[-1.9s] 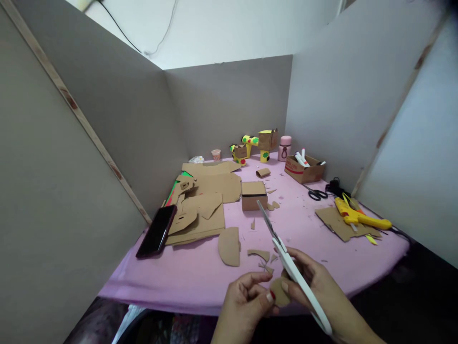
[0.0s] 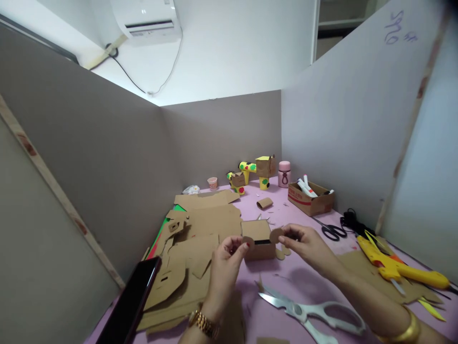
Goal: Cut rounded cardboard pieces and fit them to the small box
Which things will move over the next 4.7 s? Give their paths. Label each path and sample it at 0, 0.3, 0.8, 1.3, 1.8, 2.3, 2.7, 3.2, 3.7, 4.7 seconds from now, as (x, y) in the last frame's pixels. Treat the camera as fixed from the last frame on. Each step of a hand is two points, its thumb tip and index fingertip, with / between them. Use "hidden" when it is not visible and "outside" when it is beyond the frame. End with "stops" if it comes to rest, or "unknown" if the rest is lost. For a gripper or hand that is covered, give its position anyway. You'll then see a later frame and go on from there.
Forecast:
rounded cardboard piece: (276, 235) (268, 234) (267, 237) (269, 236) stops
right hand: (278, 236)/(280, 241) (272, 233)/(268, 236) (272, 236)/(268, 239) (272, 237)/(269, 239) (275, 237)/(271, 239) (275, 237)/(272, 237) (274, 237)/(272, 237) (274, 235)/(272, 237) (272, 235)/(270, 236) (272, 234)/(274, 237)

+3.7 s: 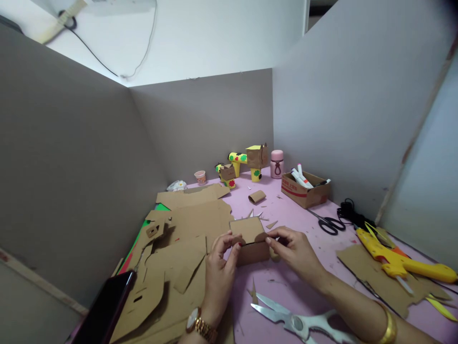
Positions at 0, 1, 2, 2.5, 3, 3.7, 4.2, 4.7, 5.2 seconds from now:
rounded cardboard piece: (238, 241) (238, 241) (236, 241) (248, 254) (249, 256) (245, 255) (246, 256) (246, 259) (255, 265)
rounded cardboard piece: (261, 238) (262, 237) (261, 236) (261, 250) (259, 255) (261, 249) (258, 255) (256, 259) (259, 264)
left hand: (238, 245)/(241, 242) (237, 245)/(239, 240) (234, 243)/(235, 244) (249, 252)/(249, 247) (257, 261)/(251, 250) (247, 258)/(244, 251) (255, 263)/(250, 253) (255, 264)/(251, 253) (257, 269)/(259, 254)
right hand: (266, 238)/(263, 239) (266, 237)/(268, 240) (267, 235)/(267, 237) (265, 247)/(271, 253) (266, 243)/(265, 253) (265, 249)/(267, 261) (261, 253)/(265, 267) (260, 256)/(264, 267) (261, 259)/(265, 271)

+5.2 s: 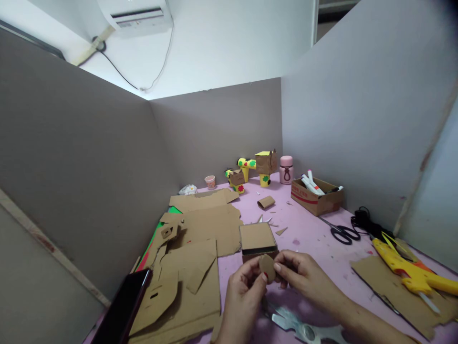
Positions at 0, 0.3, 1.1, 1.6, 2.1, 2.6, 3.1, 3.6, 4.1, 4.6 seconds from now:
rounded cardboard piece: (266, 269) (268, 279) (267, 279) (266, 282) (272, 285) (261, 271) (262, 272) (264, 275) (263, 275) (266, 272)
rounded cardboard piece: (269, 268) (274, 279) (273, 279) (271, 281) (277, 282) (277, 286) (278, 291) hidden hidden hidden
left hand: (268, 272)/(270, 258) (278, 287)/(281, 265) (274, 284)/(269, 262) (279, 298)/(269, 270) (278, 294)/(281, 274) (265, 279)/(259, 258) (259, 274)/(262, 259) (266, 280)/(261, 260) (268, 286)/(262, 259) (270, 281)/(269, 265)
right hand: (272, 263)/(275, 275) (272, 271)/(277, 281) (272, 277)/(277, 285) (271, 270)/(273, 287) (266, 298)/(262, 279) (271, 268)/(270, 285) (273, 267)/(272, 293) (270, 297)/(266, 282) (269, 292)/(263, 284) (273, 274)/(273, 280)

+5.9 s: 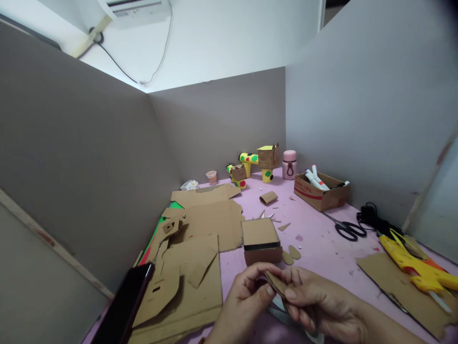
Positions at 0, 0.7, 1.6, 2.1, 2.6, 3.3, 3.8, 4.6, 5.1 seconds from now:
rounded cardboard piece: (274, 284) (274, 285) (269, 279) (270, 278) (269, 277) (272, 283) (268, 273) (261, 271) (293, 316)
rounded cardboard piece: hidden hidden (285, 304) (285, 305) (284, 301) (285, 319) (281, 303) (306, 262) (315, 289)
left hand: (279, 289)/(282, 278) (281, 304)/(276, 270) (271, 289)/(268, 260) (272, 290)/(269, 259) (272, 292)/(267, 258) (271, 276)/(263, 286) (263, 265)/(272, 270) (256, 261)/(263, 262) (295, 312)/(296, 312)
right hand: (279, 295)/(269, 294) (272, 276)/(269, 289) (274, 279)/(270, 297) (273, 283)/(272, 296) (277, 275)/(276, 300) (270, 274)/(268, 309) (271, 277)/(269, 298) (304, 260)/(319, 280) (321, 294)/(327, 315)

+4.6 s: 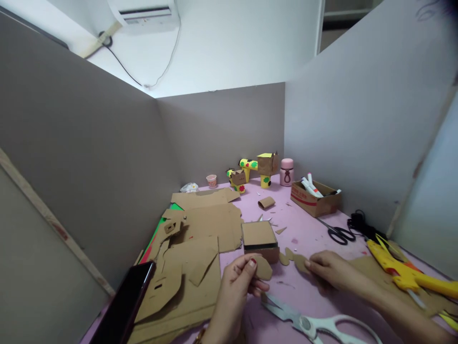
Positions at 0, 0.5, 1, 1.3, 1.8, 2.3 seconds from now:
rounded cardboard piece: (261, 268) (289, 307) outside outside outside outside
rounded cardboard piece: (301, 263) (309, 284) (324, 342) outside outside outside
left hand: (257, 258)/(262, 259) (291, 302)/(292, 303) outside outside unknown
right hand: (299, 261)/(313, 279) (314, 286)/(320, 307) outside outside outside outside

